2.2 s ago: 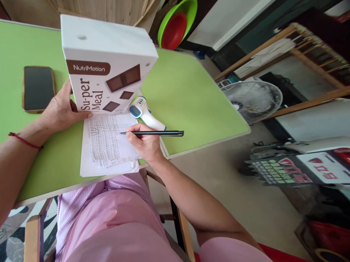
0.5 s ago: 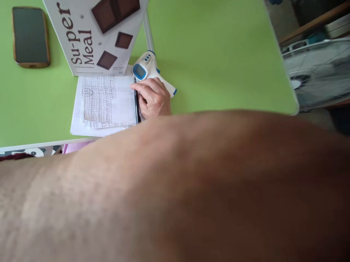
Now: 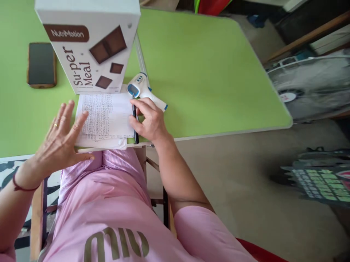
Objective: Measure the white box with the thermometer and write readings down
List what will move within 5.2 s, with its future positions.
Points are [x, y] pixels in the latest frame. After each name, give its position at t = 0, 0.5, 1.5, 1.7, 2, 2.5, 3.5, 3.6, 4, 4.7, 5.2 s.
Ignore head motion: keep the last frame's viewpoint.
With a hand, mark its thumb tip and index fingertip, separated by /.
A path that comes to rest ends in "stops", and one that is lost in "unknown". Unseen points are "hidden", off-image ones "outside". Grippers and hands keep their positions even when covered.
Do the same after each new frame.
white NutriMotion Super Meal box: [92, 45] [92, 45] [92, 45] [92, 45] [92, 45] [92, 45] [84, 42] [81, 43] [94, 60] [95, 57] [93, 55]
white and blue infrared thermometer: [145, 91] [145, 91] [145, 91] [145, 91] [145, 91] [145, 91] [142, 95] [142, 94] [158, 77] [116, 110] [115, 109]
left hand: [99, 157]/[90, 111] [106, 153]/[102, 124] [104, 148]/[107, 128] [112, 154]/[104, 127] [111, 156]/[105, 126] [105, 141]/[100, 124] [80, 76]/[71, 64] [78, 74]/[71, 64] [84, 82]/[83, 76] [85, 80]/[82, 79] [86, 78]/[84, 79]
right hand: [129, 116]/[126, 103] [130, 113]/[125, 108] [63, 128]/[61, 134] [71, 125]/[73, 132] [162, 141]/[161, 143] [174, 120]/[190, 102] [141, 106]/[145, 98] [142, 105]/[145, 99] [146, 93]/[148, 89] [104, 121]/[105, 124] [104, 121]/[104, 121]

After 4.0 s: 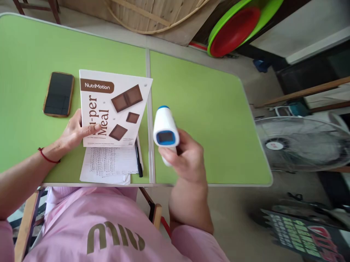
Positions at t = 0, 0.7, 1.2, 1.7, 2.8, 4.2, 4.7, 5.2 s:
white NutriMotion Super Meal box: [113, 108] [114, 107] [113, 107] [111, 107] [108, 88] [114, 97] stops
white and blue infrared thermometer: [166, 133] [124, 155] [123, 154] [124, 155] [146, 125] [149, 129] stops
black pen: [138, 158] [138, 158] [138, 158] [138, 158] [138, 158] [155, 166] [150, 166] [149, 167]
left hand: [101, 127]/[100, 114] [102, 127]/[98, 116] [104, 128]/[101, 119] [98, 131]/[93, 119] [96, 118]/[89, 107] [96, 148]/[86, 107] stops
right hand: [153, 148]/[155, 139] [113, 167]/[112, 164] [113, 168]/[111, 159] [116, 168]/[114, 161] [143, 134]/[149, 122] [126, 151]/[128, 152] [123, 152]/[124, 156] [123, 152]/[125, 157]

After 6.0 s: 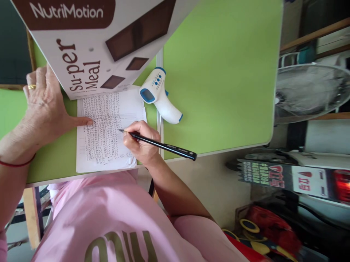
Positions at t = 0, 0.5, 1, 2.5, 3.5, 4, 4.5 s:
white and blue infrared thermometer: [160, 96] [160, 96] [160, 96] [160, 96] [160, 96] [160, 96] [150, 93]
black pen: [158, 143] [158, 145] [162, 143] [171, 145] [130, 132] stops
left hand: [89, 130]/[62, 72] [88, 129]/[56, 69] [88, 129]/[57, 73] [89, 126]/[57, 69] [101, 164]/[101, 150] [105, 145]/[110, 140] unknown
right hand: [125, 132]/[128, 138] [126, 131]/[128, 137] [129, 130]/[132, 136] [137, 129]/[137, 130] [53, 230]/[55, 173] [39, 218]/[14, 215] [142, 105]/[158, 86]

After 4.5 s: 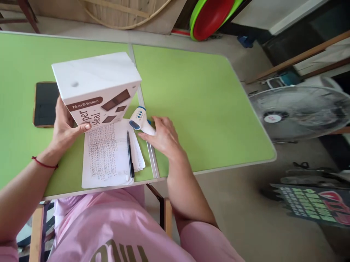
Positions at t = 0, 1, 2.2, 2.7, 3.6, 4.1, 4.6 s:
white NutriMotion Super Meal box: hidden hidden hidden [87, 94] [95, 88] stops
white and blue infrared thermometer: [143, 123] [116, 153] [115, 154] [140, 140] [142, 124] stops
right hand: [139, 132]/[149, 117] [107, 167]/[106, 164] [107, 171]/[107, 167] [134, 150]/[128, 144] unknown

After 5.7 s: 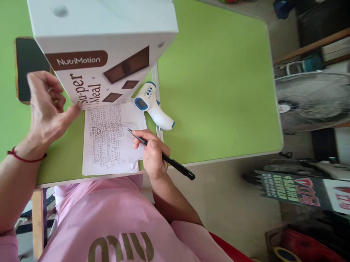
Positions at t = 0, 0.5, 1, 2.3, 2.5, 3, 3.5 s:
left hand: [87, 105]/[57, 82] [102, 153]/[82, 170] [112, 170]/[96, 185] [109, 159]/[93, 176] stops
right hand: [149, 142]/[132, 135] [127, 144]/[130, 146] [128, 144]/[128, 147] [129, 143]/[130, 148] [130, 143]/[130, 148] [132, 142]/[132, 145] [133, 142]/[134, 147]

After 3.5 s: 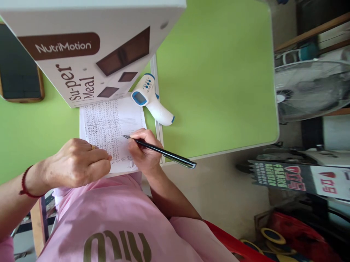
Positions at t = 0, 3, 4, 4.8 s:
white NutriMotion Super Meal box: [95, 46] [79, 29] [96, 72] [98, 71]
white and blue infrared thermometer: [151, 100] [151, 100] [130, 144] [118, 136]
black pen: [160, 151] [128, 142] stops
left hand: [105, 157]/[92, 175] [83, 98]/[52, 67] [87, 109]/[76, 95] [86, 111]/[74, 97]
right hand: [131, 139]/[132, 145] [146, 194]/[146, 201] [109, 167]/[107, 159] [98, 154]/[105, 154]

